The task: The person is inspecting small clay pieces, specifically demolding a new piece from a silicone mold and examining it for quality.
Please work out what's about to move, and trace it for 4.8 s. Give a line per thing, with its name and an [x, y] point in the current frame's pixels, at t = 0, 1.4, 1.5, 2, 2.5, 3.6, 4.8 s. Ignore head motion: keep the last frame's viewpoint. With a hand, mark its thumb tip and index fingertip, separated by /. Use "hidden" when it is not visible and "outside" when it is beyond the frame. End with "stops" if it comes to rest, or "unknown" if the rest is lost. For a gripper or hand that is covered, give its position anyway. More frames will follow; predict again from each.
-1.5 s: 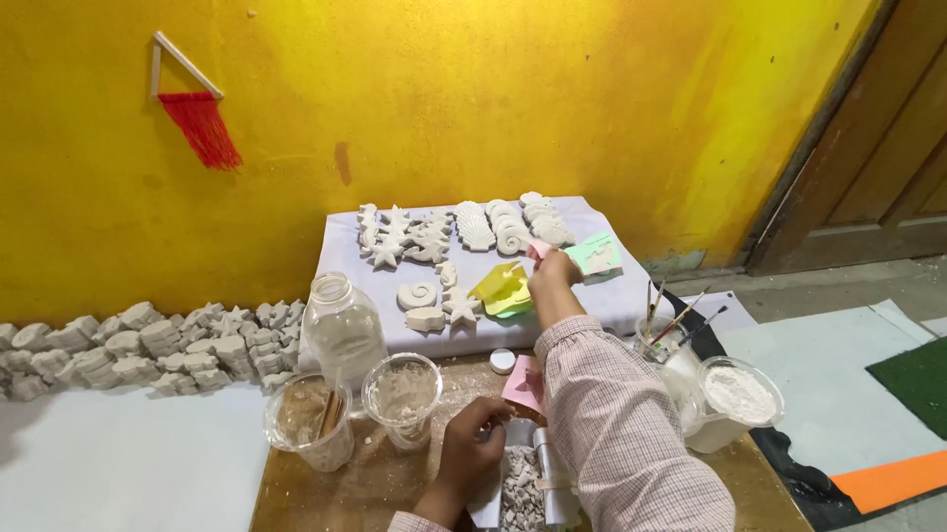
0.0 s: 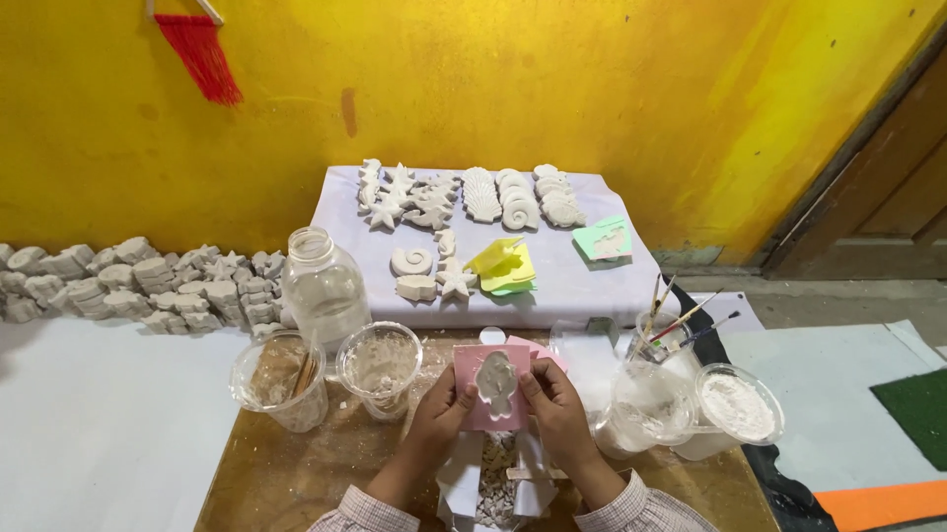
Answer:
pink silicone fish mold: [491, 387] [496, 394] [495, 393] [507, 372] [508, 391] [507, 373] [508, 390]
white fish-shaped clay piece: [496, 383] [499, 391] [499, 390] [511, 369] [514, 392] [514, 376] [512, 394]
left hand: [476, 386]/[491, 375] [474, 389]/[485, 368] [473, 389]/[484, 368] [501, 408]/[498, 388] [488, 402]/[490, 410] [497, 411]/[494, 393] [476, 398]/[472, 423]
right hand: [524, 375]/[516, 385] [529, 378]/[527, 392] [529, 377]/[525, 390] [541, 369]/[538, 381] [546, 366]/[540, 385] [553, 366]/[548, 383] [545, 365]/[546, 381]

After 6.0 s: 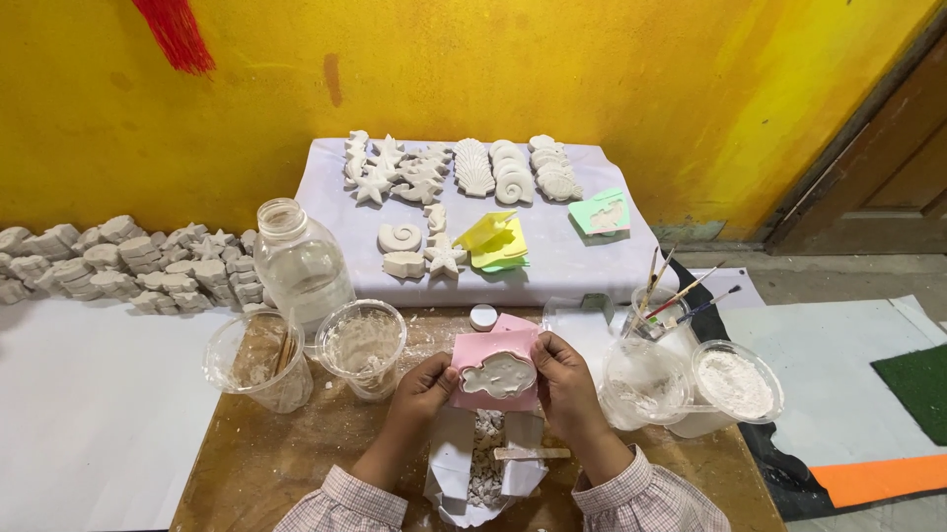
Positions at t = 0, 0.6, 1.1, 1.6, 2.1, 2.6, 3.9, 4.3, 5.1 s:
white fish-shaped clay piece: [499, 375] [497, 380] [495, 382] [495, 382] [495, 381] [495, 379] [485, 386] [484, 393] [491, 377]
left hand: [458, 370]/[454, 393] [457, 372]/[458, 390] [451, 369]/[466, 373] [453, 370]/[468, 375] [454, 369]/[458, 385] [455, 373]/[457, 387] [460, 362]/[462, 383] [465, 366]/[473, 365] [446, 359]/[457, 355]
right hand: [532, 342]/[536, 361] [527, 346]/[535, 363] [526, 347]/[527, 361] [525, 346]/[530, 364] [523, 347]/[531, 362] [524, 347]/[519, 355] [518, 353]/[520, 370] [516, 357]/[514, 377] [531, 350]/[526, 370]

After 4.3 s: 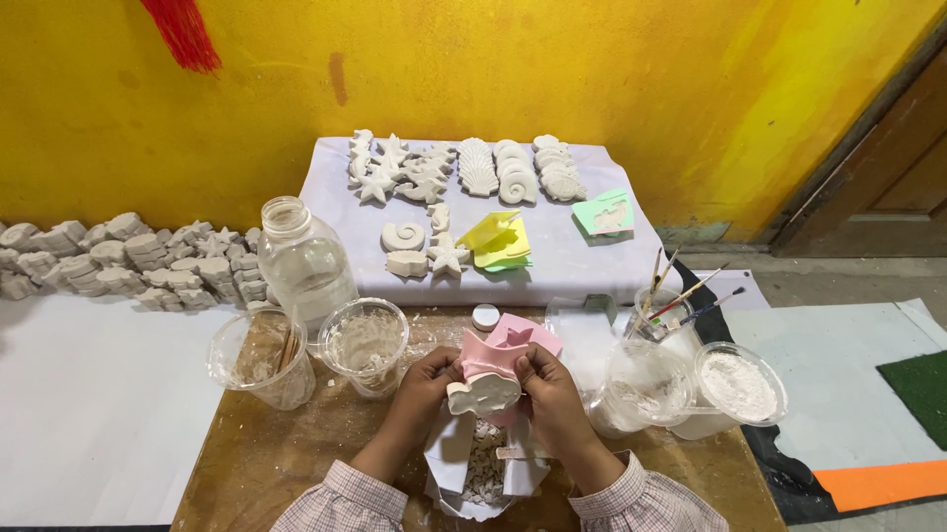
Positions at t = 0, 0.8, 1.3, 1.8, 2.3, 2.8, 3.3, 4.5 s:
pink silicone fish mold: [493, 364] [500, 355] [495, 365] [499, 365] [499, 363] [501, 361] [507, 349] [489, 374]
white fish-shaped clay piece: [485, 393] [492, 377] [479, 382] [482, 384] [483, 384] [485, 384] [485, 382] [451, 461]
left hand: [466, 366]/[475, 365] [447, 358]/[458, 355] [480, 388]/[470, 351] [482, 391]/[475, 359] [481, 393]/[474, 365] [481, 393]/[474, 365] [481, 395]/[472, 367] [433, 458]/[461, 434]
right hand: [518, 358]/[516, 377] [532, 350]/[528, 370] [519, 378]/[505, 374] [524, 375]/[520, 390] [527, 366]/[522, 388] [528, 363]/[519, 384] [538, 357]/[522, 376] [511, 394]/[512, 385]

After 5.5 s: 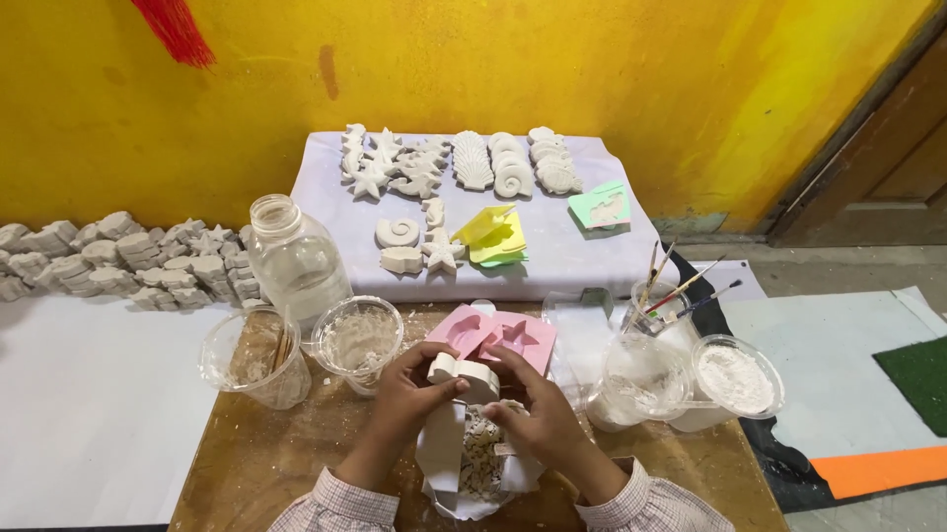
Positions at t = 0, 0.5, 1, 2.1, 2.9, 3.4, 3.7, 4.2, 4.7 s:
white fish-shaped clay piece: [465, 378] [487, 365] [481, 399] [464, 387] [465, 367] [462, 387] [463, 388] [477, 395] [487, 400]
flat wooden stick: [506, 449] [506, 449] [506, 449] [506, 449] [538, 384] [502, 376] [500, 382] [506, 393] [507, 388]
left hand: [469, 388]/[458, 360] [468, 437]/[458, 413] [420, 445]/[430, 419] [470, 384]/[465, 367] [466, 387]/[462, 350] [465, 394]/[456, 361] [468, 401]/[456, 367] [496, 435]/[469, 345] [506, 453]/[476, 354]
right hand: [480, 413]/[482, 353] [507, 383]/[508, 366] [507, 411]/[506, 419] [524, 394]/[514, 389] [530, 388]/[531, 385] [519, 385]/[511, 365] [519, 386]/[508, 366] [520, 393]/[515, 379] [522, 392]/[516, 379]

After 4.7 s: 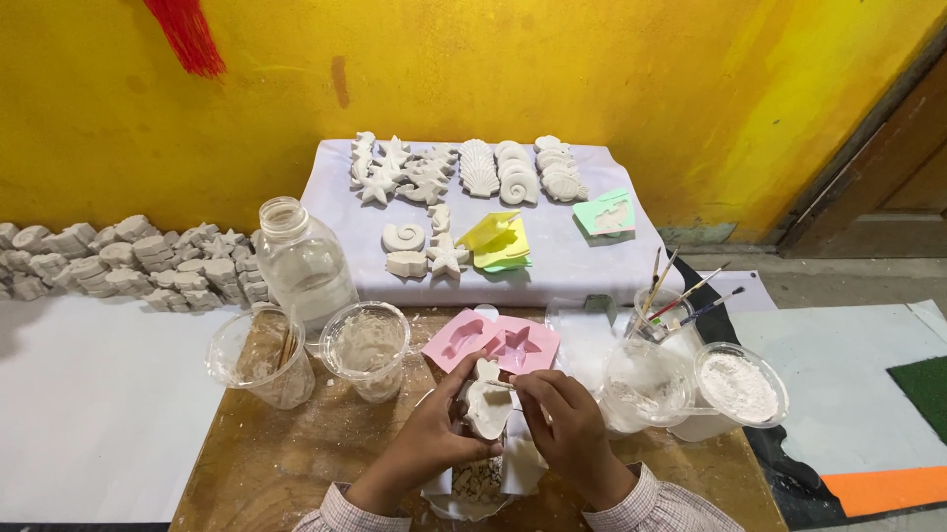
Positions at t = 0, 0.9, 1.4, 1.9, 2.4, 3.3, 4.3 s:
white fish-shaped clay piece: [487, 400] [485, 401] [477, 392] [478, 390] [473, 383] [467, 377] [473, 384]
left hand: [505, 454]/[477, 356] [500, 455]/[482, 359] [487, 442]/[464, 354] [496, 441]/[459, 351] [493, 429]/[467, 341] [490, 424]/[451, 337] [495, 430]/[463, 339]
right hand: [522, 393]/[516, 380] [519, 394]/[514, 385] [518, 397]/[511, 389] [518, 397]/[512, 387] [515, 399]/[509, 389] [504, 409]/[502, 397] [513, 403]/[509, 387]

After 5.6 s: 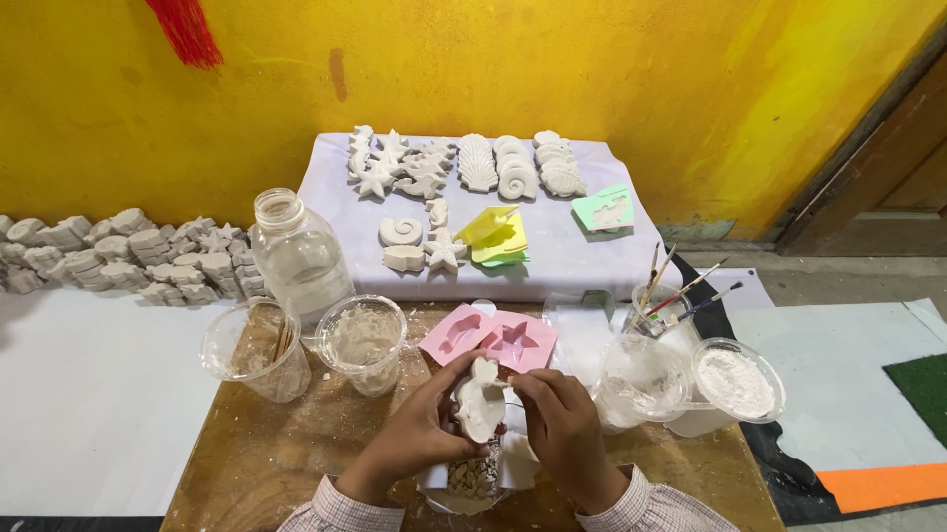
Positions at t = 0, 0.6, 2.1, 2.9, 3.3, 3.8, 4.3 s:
white fish-shaped clay piece: [479, 400] [481, 400] [462, 374] [455, 372] [456, 371] [444, 381] [472, 393]
left hand: [492, 459]/[486, 353] [489, 456]/[486, 351] [419, 353]/[486, 370] [414, 355]/[475, 362] [419, 361]/[475, 357] [405, 346]/[476, 372] [448, 370]/[499, 393]

